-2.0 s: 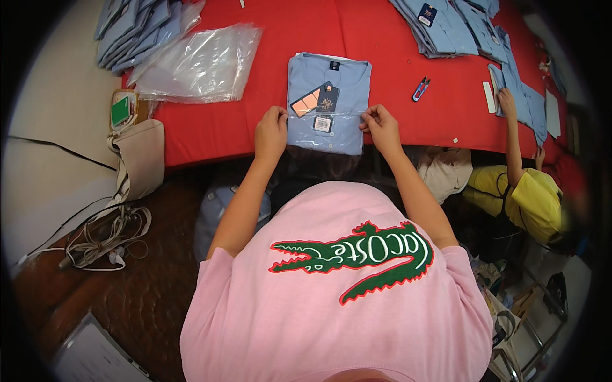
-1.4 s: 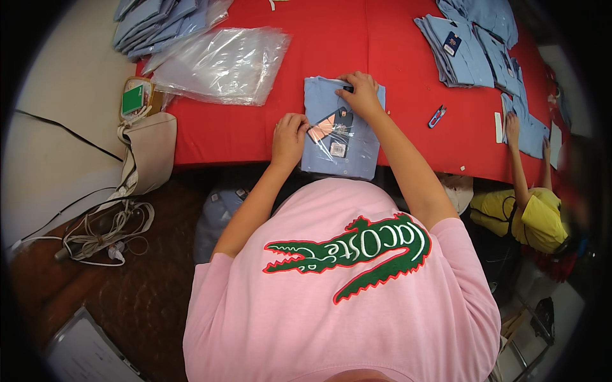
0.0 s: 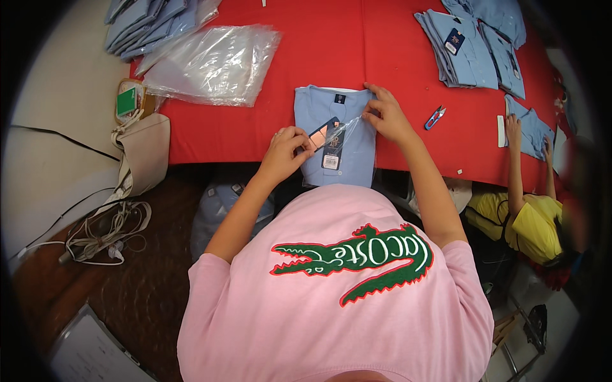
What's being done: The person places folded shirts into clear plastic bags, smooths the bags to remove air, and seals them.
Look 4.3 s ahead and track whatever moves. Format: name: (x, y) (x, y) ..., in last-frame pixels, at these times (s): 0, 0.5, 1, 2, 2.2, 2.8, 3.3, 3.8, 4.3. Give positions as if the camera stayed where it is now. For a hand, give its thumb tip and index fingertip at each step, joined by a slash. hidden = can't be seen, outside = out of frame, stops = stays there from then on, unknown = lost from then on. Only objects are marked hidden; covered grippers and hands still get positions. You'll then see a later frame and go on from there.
folded light blue shirt with tags: (335, 136) (334, 137) (329, 139) (349, 77) stops
clear plastic bag: (337, 153) (334, 147) (330, 136) (351, 85) (350, 86) (351, 85) (350, 86) (350, 89) (350, 91)
left hand: (310, 153)/(306, 148) (313, 134)/(311, 128) (316, 88)/(309, 88) (307, 164)/(310, 156) (303, 136)/(308, 131) (312, 126)/(313, 129) (310, 126)/(311, 127) (323, 140)/(339, 131) (323, 148)/(339, 143)
right hand: (367, 113)/(369, 111) (366, 110)/(369, 110) (375, 98)/(374, 100) (389, 165)/(385, 153) (363, 155)/(363, 145) (324, 140)/(329, 136) (319, 150)/(321, 146) (333, 165)/(328, 154) (346, 155)/(347, 150)

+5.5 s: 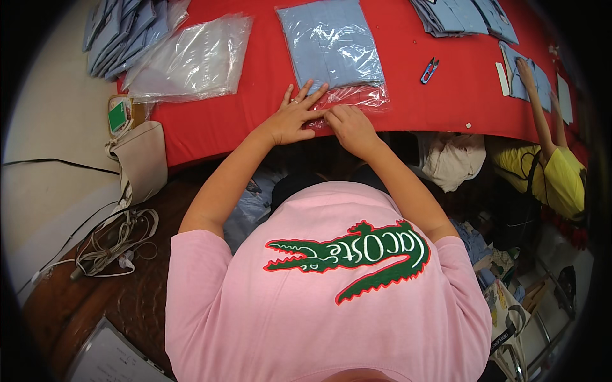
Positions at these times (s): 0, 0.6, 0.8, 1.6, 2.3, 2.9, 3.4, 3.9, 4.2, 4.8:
clear plastic bag: (334, 56) (333, 58) (334, 59) (337, 63) (334, 64) (336, 66) (333, 57) (332, 50) (333, 46) (326, 41)
left hand: (310, 133)/(330, 112) (319, 134)/(335, 110) (327, 140)/(338, 116) (331, 111)/(343, 91) (328, 121)/(335, 86) (312, 136)/(321, 120) (307, 117)/(309, 107) (308, 63)/(304, 66) (302, 64)/(293, 50) (325, 65)/(329, 49)
right hand: (334, 127)/(328, 116) (338, 159)/(332, 151) (353, 121)/(349, 108) (340, 134)/(342, 132) (354, 131)/(356, 130) (363, 141)/(363, 137) (388, 115)/(384, 109) (376, 61)/(376, 68) (389, 59)/(392, 53) (340, 84)/(345, 56)

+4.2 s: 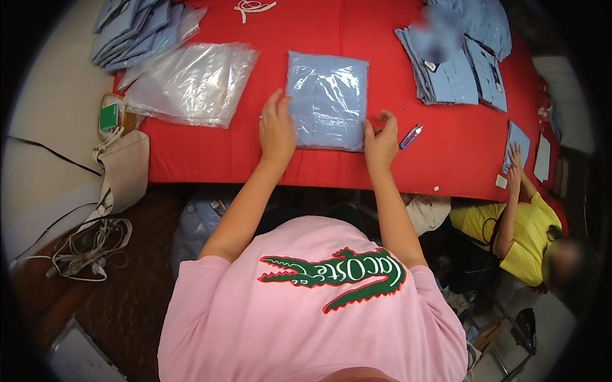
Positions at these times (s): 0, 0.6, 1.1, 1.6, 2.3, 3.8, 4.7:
left hand: (295, 113)/(290, 98) (315, 116)/(322, 101) unknown
right hand: (376, 121)/(380, 115) (325, 136)/(336, 110) (317, 130)/(331, 103) (317, 130)/(329, 104) (318, 150)/(312, 122) (519, 105)/(508, 100) (334, 126)/(331, 121)

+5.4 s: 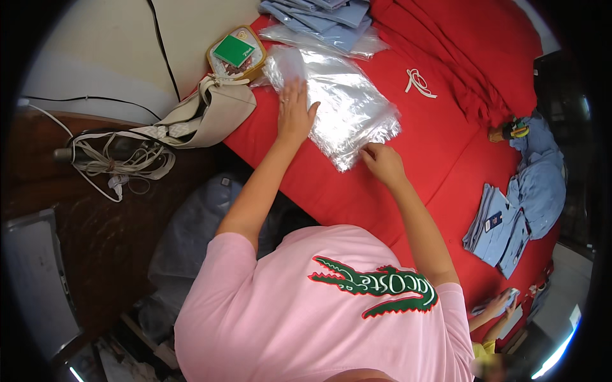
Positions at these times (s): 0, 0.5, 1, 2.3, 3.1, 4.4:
clear plastic bag: (335, 107) (329, 101) (360, 165) (374, 178) (390, 261) (425, 333)
folded light blue shirt with tag: (493, 223) (493, 223) (493, 223) (493, 223) (493, 223) (388, 215)
left hand: (319, 101)/(304, 81) (363, 141)/(375, 123) (376, 121)/(385, 111) (381, 140)/(394, 131) (374, 125)/(388, 103) (356, 210)/(359, 192)
right hand: (363, 152)/(365, 154) (399, 103)/(384, 100) (415, 206)/(411, 201) (418, 223)/(417, 224) (405, 314)/(404, 314) (449, 344)/(451, 337)

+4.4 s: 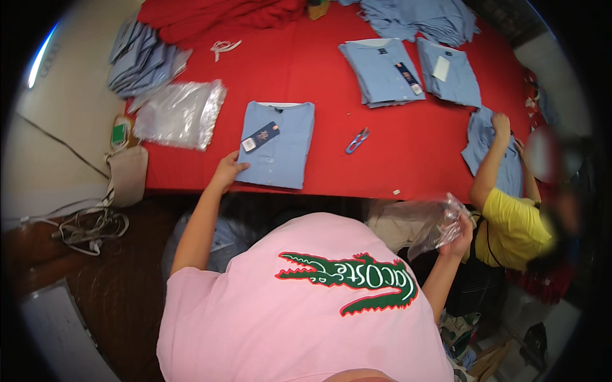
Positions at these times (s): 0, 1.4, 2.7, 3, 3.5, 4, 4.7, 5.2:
clear plastic bag: (423, 223) (278, 165) (286, 204) (287, 213) (291, 214) (273, 197) (291, 205) (283, 204)
folded light blue shirt with tag: (276, 144) (274, 146) (274, 146) (274, 146) (274, 146) (274, 146) (273, 154) (268, 155)
left hand: (250, 162)/(248, 149) (303, 180)/(310, 161) (259, 202)/(261, 204) (265, 218)/(266, 226) (267, 228)/(266, 226) (244, 179)/(242, 179) (258, 206)/(256, 205) (252, 202)/(249, 204)
right hand: (464, 215)/(460, 206) (309, 145)/(314, 140) (316, 177)/(314, 175) (313, 180)/(311, 178) (318, 207)/(318, 203) (308, 164)/(309, 164) (318, 176)/(319, 173) (312, 167)/(313, 166)

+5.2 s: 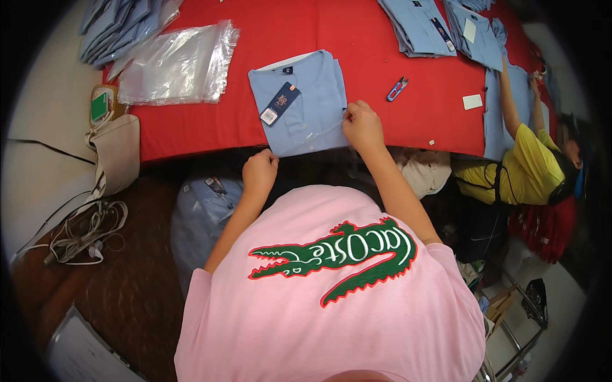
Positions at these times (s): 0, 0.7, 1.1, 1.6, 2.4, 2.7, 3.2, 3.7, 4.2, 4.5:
clear plastic bag: (316, 158) (321, 158) (323, 160) (335, 167) (326, 157) (319, 157) (308, 150) (300, 150) (303, 145) (304, 139)
left hand: (276, 158)/(272, 160) (277, 139)/(274, 140) (273, 163)/(273, 156) (304, 160)/(301, 163) (292, 157)/(294, 159) (274, 150)/(272, 147) (257, 140)/(257, 136) (257, 146)/(257, 132) (255, 121)/(253, 120) (259, 111)/(255, 110)
right hand: (348, 116)/(348, 116) (357, 120)/(357, 119) (356, 113)/(357, 111) (373, 149)/(372, 148) (356, 116)/(355, 116) (351, 117)/(350, 111) (343, 124)/(342, 121) (337, 122)/(338, 120) (339, 117)/(340, 116) (346, 104)/(345, 101)

